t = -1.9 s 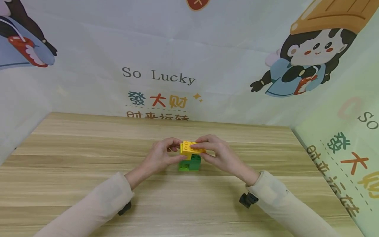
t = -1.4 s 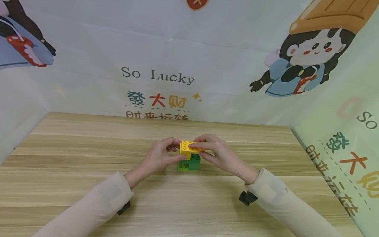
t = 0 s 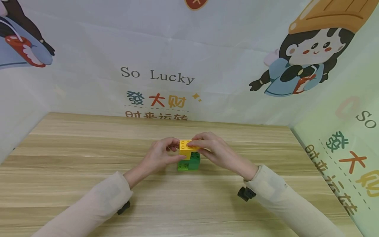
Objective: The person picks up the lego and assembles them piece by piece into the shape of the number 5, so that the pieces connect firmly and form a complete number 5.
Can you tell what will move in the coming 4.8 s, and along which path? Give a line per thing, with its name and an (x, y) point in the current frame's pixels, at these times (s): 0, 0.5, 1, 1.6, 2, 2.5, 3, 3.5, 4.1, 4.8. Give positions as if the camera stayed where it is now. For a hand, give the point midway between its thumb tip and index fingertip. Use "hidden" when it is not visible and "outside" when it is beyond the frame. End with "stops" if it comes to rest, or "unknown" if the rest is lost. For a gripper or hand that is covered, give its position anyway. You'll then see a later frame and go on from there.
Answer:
right hand: (188, 146) (188, 147) (188, 147) (188, 147) (189, 147) (189, 148) (189, 147) (189, 147) (189, 147) (200, 147)

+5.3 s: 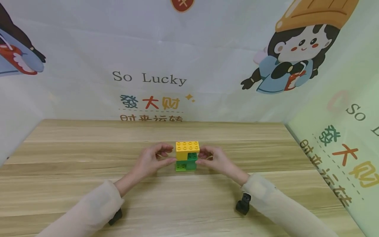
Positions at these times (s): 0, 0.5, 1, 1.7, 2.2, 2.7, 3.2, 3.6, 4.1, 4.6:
flat yellow lego plate: (188, 146) (187, 146) (188, 147) (187, 140) (186, 136) (186, 133) (186, 131) stops
green and yellow lego assembly: (186, 161) (186, 161) (186, 161) (186, 158) (186, 155) (186, 152) (186, 150) (186, 148) stops
left hand: (172, 152) (175, 152) (175, 152) (175, 148) (175, 146) (175, 143) (175, 142) stops
right hand: (191, 154) (191, 154) (191, 155) (191, 152) (190, 150) (190, 148) stops

